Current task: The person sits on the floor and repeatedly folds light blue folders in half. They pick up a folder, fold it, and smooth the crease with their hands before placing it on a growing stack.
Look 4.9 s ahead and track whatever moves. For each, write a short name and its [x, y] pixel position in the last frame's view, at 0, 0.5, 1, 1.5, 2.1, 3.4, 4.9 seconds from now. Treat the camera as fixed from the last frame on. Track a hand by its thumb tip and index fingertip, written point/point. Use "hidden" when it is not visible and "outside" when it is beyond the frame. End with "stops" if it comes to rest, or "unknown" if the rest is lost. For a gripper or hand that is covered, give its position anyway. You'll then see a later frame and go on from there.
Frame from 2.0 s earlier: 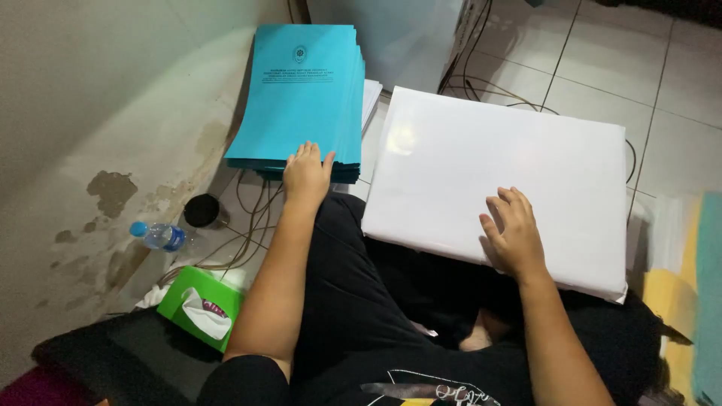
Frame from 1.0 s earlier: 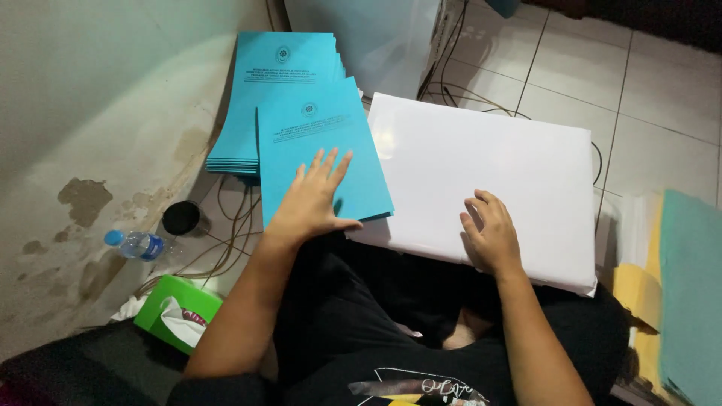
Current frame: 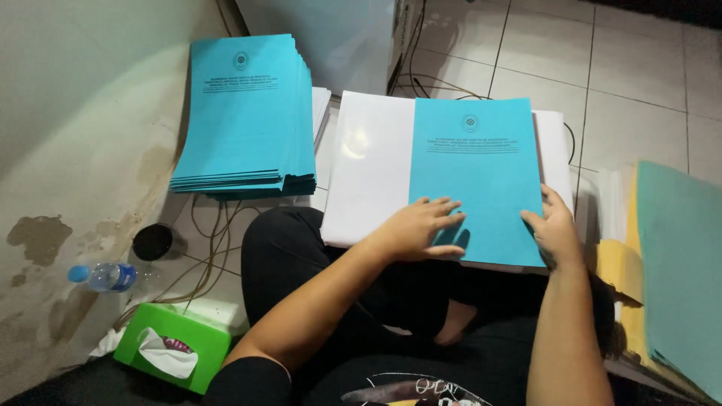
light blue paper folder: [474, 180] [500, 183] [500, 178] [500, 177] [503, 169] [434, 176] [439, 178]
left hand: [460, 253]/[464, 216] [436, 211]/[437, 180] [438, 217]/[442, 182] [440, 219]/[442, 183] [432, 206]/[442, 183] [431, 190]/[437, 169] [439, 197]/[441, 170]
right hand: [518, 213]/[533, 182] [551, 217]/[565, 189] [566, 215]/[568, 196] [566, 214]/[568, 195] [529, 184]/[508, 171] [430, 214]/[431, 196] [510, 196]/[532, 174]

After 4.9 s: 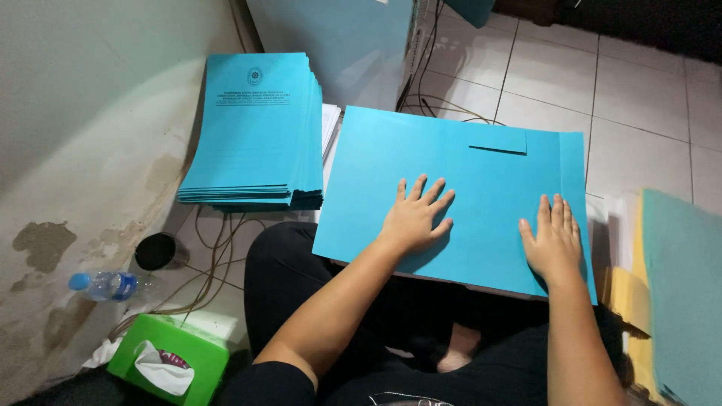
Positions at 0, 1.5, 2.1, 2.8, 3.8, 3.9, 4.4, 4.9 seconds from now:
right hand: [521, 222]/[543, 200] [534, 259]/[555, 229] [505, 301]/[511, 230] [453, 181]/[472, 155] [483, 127]/[494, 130] [473, 131]/[479, 127] [542, 192]/[563, 175] [525, 225]/[554, 205]

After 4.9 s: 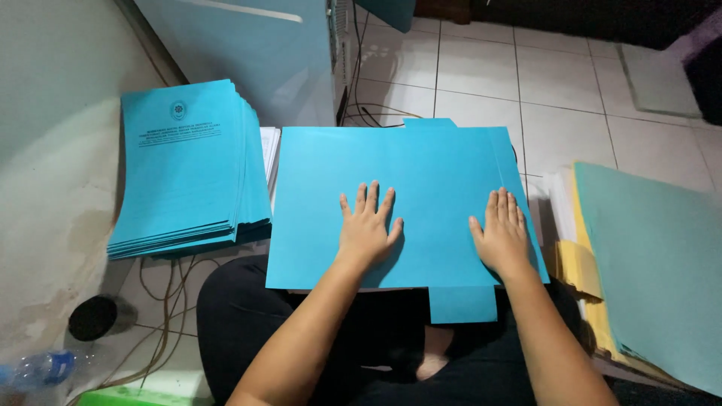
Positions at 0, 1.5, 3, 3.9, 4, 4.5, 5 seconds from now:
left hand: [401, 220]/[392, 191] [357, 242]/[362, 219] [276, 218]/[266, 216] [289, 216]/[276, 215] [293, 216]/[279, 216] [353, 230]/[351, 205] [398, 243]/[401, 216]
right hand: [471, 220]/[493, 196] [480, 211]/[501, 190] [498, 234]/[525, 221] [535, 212]/[541, 213] [520, 219]/[542, 211] [455, 228]/[472, 202] [398, 245]/[401, 210]

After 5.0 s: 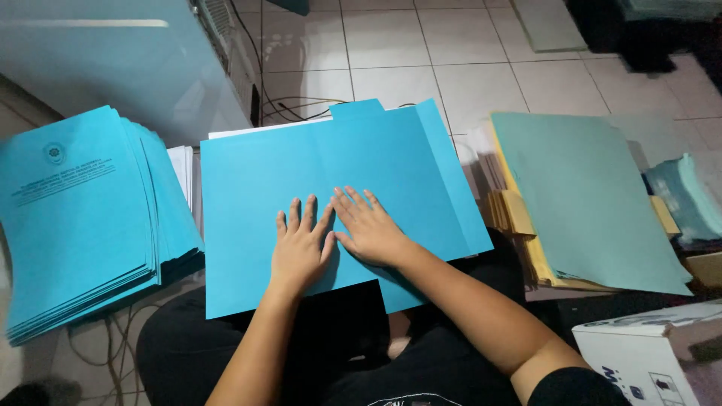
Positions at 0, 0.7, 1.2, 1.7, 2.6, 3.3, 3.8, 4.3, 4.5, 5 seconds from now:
light blue paper folder: [336, 205] [348, 201] [345, 196] [348, 196] [348, 206] [350, 200] [352, 200] [349, 200] [347, 198] [344, 205]
left hand: [333, 235]/[331, 207] [333, 233]/[316, 201] [355, 207]/[332, 185] [332, 149]/[318, 130] [344, 238]/[330, 203] [340, 230]/[321, 199] [350, 151]/[324, 130] [351, 205]/[329, 178] [336, 248]/[324, 217] [308, 236]/[306, 222]
right hand: [336, 236]/[331, 201] [368, 145]/[394, 123] [391, 179]/[410, 150] [393, 180]/[411, 150] [337, 196]/[327, 164] [396, 154]/[423, 133] [395, 177]/[424, 150] [397, 175]/[425, 149] [397, 173]/[424, 147] [307, 201]/[311, 172]

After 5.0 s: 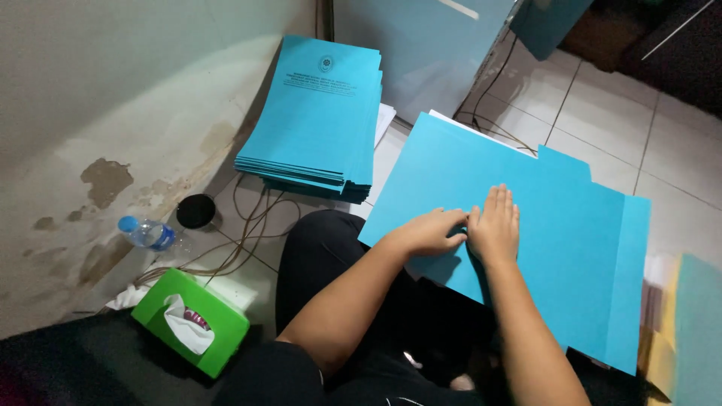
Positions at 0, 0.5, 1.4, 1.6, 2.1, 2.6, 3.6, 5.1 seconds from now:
light blue paper folder: [312, 104] [312, 104] [315, 104] [316, 104] [322, 103] [327, 102] [330, 108] [568, 234]
left hand: [468, 238]/[471, 227] [345, 158]/[318, 149] [287, 157]/[245, 149] [287, 158]/[244, 148] [245, 146]/[243, 140] [308, 152]/[270, 149] [284, 178]/[277, 156] [493, 232]/[502, 215]
right hand: [476, 211]/[494, 190] [452, 215]/[460, 194] [445, 224]/[449, 198] [444, 224]/[448, 198] [445, 223]/[449, 199] [447, 224]/[451, 200] [464, 217]/[462, 206] [615, 275]/[637, 252]

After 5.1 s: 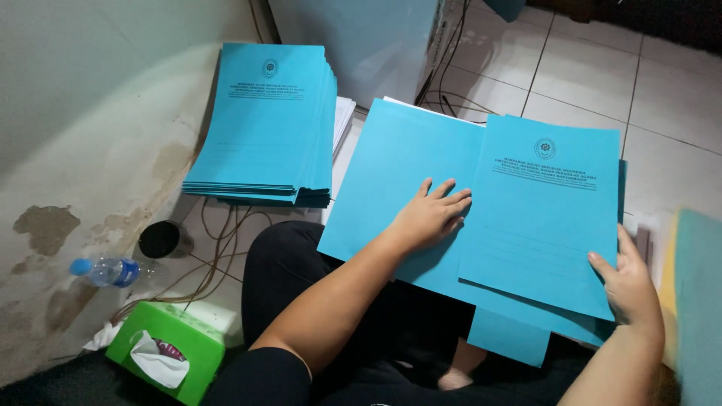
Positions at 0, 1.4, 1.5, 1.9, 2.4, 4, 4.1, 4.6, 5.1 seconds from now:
light blue paper folder: [457, 220] [457, 220] [457, 220] [457, 220] [457, 220] [457, 220] [457, 220] [461, 204] [464, 193]
light blue paper folder: [541, 212] [538, 226] [538, 227] [537, 226] [535, 225] [541, 217] [541, 217] [523, 222] [527, 211]
left hand: [461, 220]/[470, 200] [467, 226]/[472, 195] [466, 228]/[472, 195] [469, 242]/[474, 198] [468, 247]/[476, 197] [485, 213]/[472, 193] [481, 212]/[469, 201] [336, 190]/[321, 181] [351, 179]/[335, 173]
right hand: [593, 252]/[617, 224] [594, 274]/[617, 236] [593, 275]/[618, 237] [594, 273]/[615, 237] [626, 288]/[655, 268] outside outside [624, 286]/[618, 279] [600, 264]/[596, 253]

